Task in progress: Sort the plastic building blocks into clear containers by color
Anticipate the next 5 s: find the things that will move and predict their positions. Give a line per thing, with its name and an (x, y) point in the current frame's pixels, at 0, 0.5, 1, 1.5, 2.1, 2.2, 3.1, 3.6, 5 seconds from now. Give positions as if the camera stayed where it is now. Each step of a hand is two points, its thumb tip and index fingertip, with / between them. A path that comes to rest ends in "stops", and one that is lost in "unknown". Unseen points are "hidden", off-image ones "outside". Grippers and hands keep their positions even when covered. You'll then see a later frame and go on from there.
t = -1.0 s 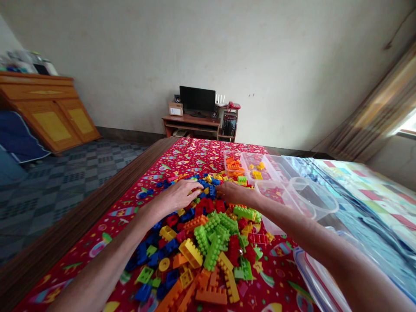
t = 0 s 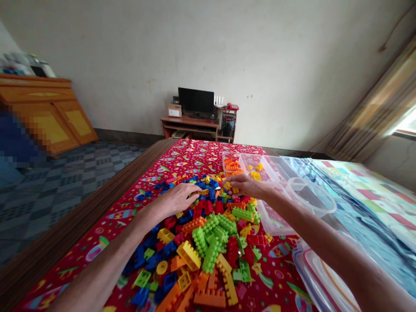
small yellow block: (227, 185) (251, 167) hidden hidden hidden hidden hidden hidden hidden
left hand: (199, 194)/(203, 195) (198, 194)/(203, 194) (203, 198)/(207, 191) (202, 203)/(207, 192) (198, 198)/(200, 195) (199, 199)/(198, 195) (184, 189)/(191, 190) stops
right hand: (226, 186)/(223, 187) (253, 161)/(249, 162) (242, 181)/(236, 185) (223, 206)/(216, 205) (232, 193)/(220, 194) (231, 193)/(220, 195) (223, 194)/(210, 195) (211, 194)/(205, 196) (203, 194)/(207, 196)

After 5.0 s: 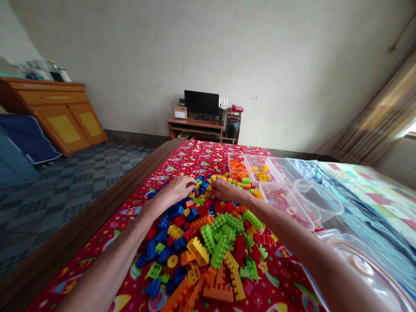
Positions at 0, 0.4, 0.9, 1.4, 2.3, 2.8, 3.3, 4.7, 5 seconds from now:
handful of yellow blocks: (214, 183) (215, 185) (216, 184) (217, 186) (263, 172) (262, 175) stops
left hand: (193, 187)/(196, 188) (195, 184)/(198, 187) (197, 176)/(205, 178) (205, 179)/(211, 179) (197, 172)/(200, 169) unknown
right hand: (210, 193)/(214, 195) (213, 187)/(218, 187) (215, 187)/(214, 184) (216, 174)/(212, 182) (258, 160)/(259, 163) (252, 159)/(253, 159) (200, 181)/(204, 182) (228, 191)/(221, 190) (225, 188)/(217, 184)

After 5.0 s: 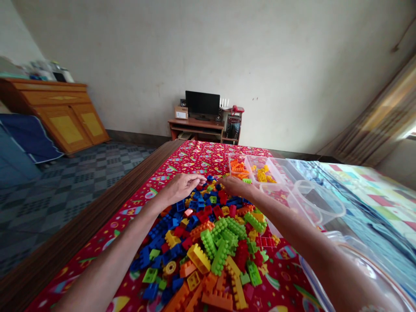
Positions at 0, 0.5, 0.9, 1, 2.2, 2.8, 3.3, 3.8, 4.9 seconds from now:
few small yellow blocks: hidden (220, 178) hidden hidden (209, 179) (207, 178) (248, 156) (261, 167) hidden
left hand: (203, 182)/(207, 182) (202, 181)/(207, 182) (201, 181)/(207, 183) (202, 182)/(207, 184) (202, 184)/(209, 185) (201, 184)/(207, 184) (202, 185)/(207, 185) (201, 185)/(206, 186) (200, 197)/(207, 193)
right hand: (225, 188)/(218, 184) (222, 179)/(217, 180) unknown

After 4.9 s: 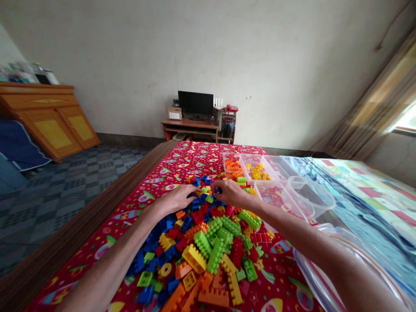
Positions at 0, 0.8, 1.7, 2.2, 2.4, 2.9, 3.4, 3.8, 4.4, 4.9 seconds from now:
handful of yellow blocks: hidden (215, 187) hidden hidden hidden (205, 181) (207, 180) (209, 180) (208, 183) (207, 187)
left hand: (195, 198)/(201, 194) (192, 188)/(197, 188) (190, 192)/(191, 194) (189, 195)/(191, 196) (190, 193)/(191, 193) (195, 184)/(194, 181) (192, 188)/(193, 186) (193, 197)/(197, 195) (189, 202)/(198, 201) (194, 205)/(201, 198)
right hand: (217, 195)/(211, 193) (220, 185)/(213, 186) (211, 183)/(209, 184) unknown

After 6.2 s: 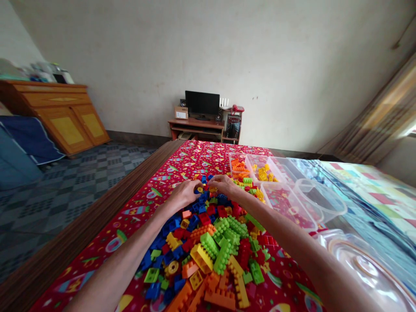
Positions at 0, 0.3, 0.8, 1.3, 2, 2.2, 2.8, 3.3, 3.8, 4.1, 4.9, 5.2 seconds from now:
pile of mixed-color building blocks: (209, 237) (209, 237) (209, 237) (209, 237) (209, 237) (209, 237) (209, 237) (209, 237) (209, 237) (209, 237) (208, 227) (211, 230)
handful of yellow blocks: (213, 190) (212, 187) (214, 191) (216, 191) (265, 163) (268, 167) (266, 173) stops
round yellow block: (200, 189) (201, 180) (206, 182) hidden hidden hidden hidden hidden hidden hidden hidden hidden
left hand: (200, 194)/(202, 189) (205, 185)/(204, 179) (209, 190)/(205, 175) (208, 195)/(212, 179) (204, 187)/(205, 181) (202, 187)/(204, 183) (199, 193)/(203, 188) (206, 194)/(210, 185) (201, 186)/(203, 179) (192, 201)/(196, 185) (210, 231)/(222, 223) (211, 199)/(217, 189)
right hand: (207, 184)/(209, 186) (206, 180)/(209, 184) (206, 185)/(204, 183) (207, 189)/(212, 189) (261, 160)/(262, 160) (266, 160)/(265, 159) (209, 193)/(204, 191) (207, 194)/(203, 185) (227, 185)/(223, 183) (250, 226)/(238, 204) (227, 218)/(216, 212) (228, 197)/(222, 185)

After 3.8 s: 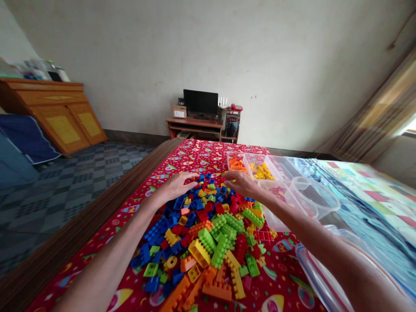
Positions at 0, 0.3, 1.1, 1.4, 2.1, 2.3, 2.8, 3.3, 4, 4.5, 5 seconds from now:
pile of mixed-color building blocks: (206, 234) (206, 234) (205, 224) (208, 227) (213, 227) stops
long green block: hidden hidden hidden (224, 186) (226, 176) (227, 192) (228, 175) (227, 175) (227, 177) (229, 180) (232, 179)
green studded block: hidden hidden hidden hidden (209, 187) (206, 181) (208, 181) (221, 186) (223, 187) (226, 189) (229, 190)
left hand: (199, 184)/(200, 177) (189, 199)/(194, 183) (208, 227)/(219, 220) (209, 196)/(214, 187) (213, 189)/(211, 185) (211, 183)/(208, 180) (218, 184)/(212, 180) (222, 178)/(220, 169) (225, 181)/(224, 173) (231, 185)/(229, 178) (225, 182)/(225, 174)
right hand: (224, 183)/(220, 181) (246, 222)/(235, 201) (224, 215)/(213, 209) (225, 195)/(219, 183) (227, 182)/(222, 178) (228, 198)/(221, 193) (229, 183)/(223, 177) (226, 179)/(223, 179) (226, 177)/(219, 177) (226, 180)/(222, 184) (229, 179)/(227, 184)

